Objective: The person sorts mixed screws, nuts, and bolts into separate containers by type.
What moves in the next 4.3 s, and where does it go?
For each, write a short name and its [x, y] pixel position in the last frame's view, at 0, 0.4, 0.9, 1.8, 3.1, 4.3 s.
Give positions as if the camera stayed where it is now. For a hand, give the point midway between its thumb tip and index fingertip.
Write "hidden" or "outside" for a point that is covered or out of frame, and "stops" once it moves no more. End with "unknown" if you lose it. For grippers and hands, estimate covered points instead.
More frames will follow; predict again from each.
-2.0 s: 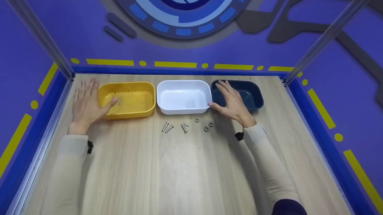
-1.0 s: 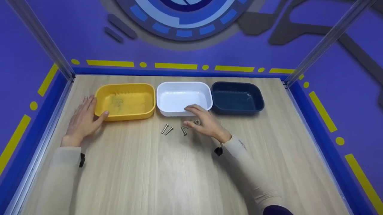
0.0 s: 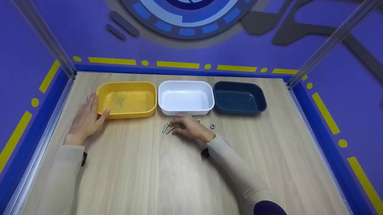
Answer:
long silver bolt: [170, 130] [170, 130] [171, 131] [153, 122] [126, 96] [131, 104]
right hand: [173, 130] [173, 133] [173, 133] [157, 125] [131, 98] [128, 92]

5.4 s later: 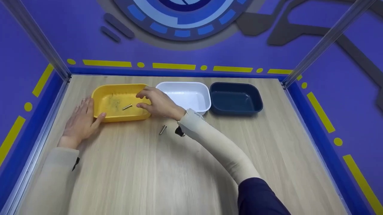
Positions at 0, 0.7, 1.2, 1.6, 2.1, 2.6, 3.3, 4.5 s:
long silver bolt: [163, 130] [163, 130] [163, 130] [163, 130] [163, 130] [164, 132] [163, 132] [149, 117]
right hand: [139, 104] [148, 114] [155, 120] [159, 126] [166, 131] [167, 133] [167, 134] [153, 119]

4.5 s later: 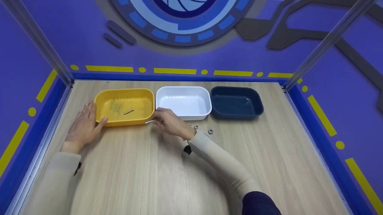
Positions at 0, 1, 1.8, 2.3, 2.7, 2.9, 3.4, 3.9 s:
long silver bolt: [150, 121] [132, 105] [131, 99] [138, 111] [138, 111] [138, 111] [138, 111] hidden
right hand: [154, 124] [137, 108] [136, 101] [138, 100] [142, 101] [144, 103] [151, 105] [158, 110]

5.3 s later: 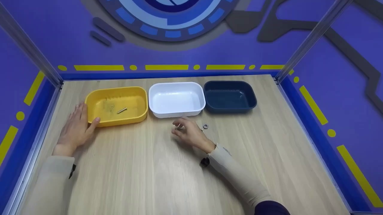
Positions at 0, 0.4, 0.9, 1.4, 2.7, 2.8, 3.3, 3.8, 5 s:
long silver bolt: [177, 131] [177, 131] [177, 131] [177, 132] [173, 131] [172, 130] [162, 123] [151, 115] [127, 102]
right hand: [175, 130] [179, 135] [180, 137] [181, 137] [178, 133] [177, 132] [167, 125] [156, 117] [134, 104]

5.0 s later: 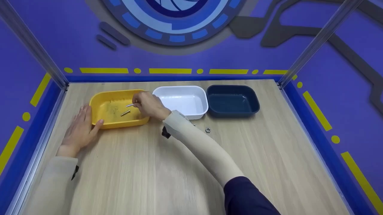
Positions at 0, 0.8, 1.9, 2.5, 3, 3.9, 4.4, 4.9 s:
long silver bolt: [131, 105] [125, 98] [129, 101] stops
right hand: [137, 107] [132, 99] [137, 100] [147, 99] [163, 102] [183, 119] [187, 128] [188, 135]

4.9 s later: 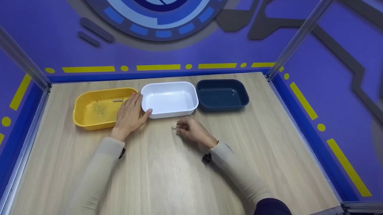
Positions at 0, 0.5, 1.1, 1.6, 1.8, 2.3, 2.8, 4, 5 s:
tiny metal screw: [174, 128] [174, 128] [173, 128] [173, 128] [173, 128] [173, 127] [170, 117] [162, 94] hidden
right hand: [179, 131] [179, 132] [177, 131] [177, 132] [177, 131] [177, 129] [173, 119] [164, 95] [165, 92]

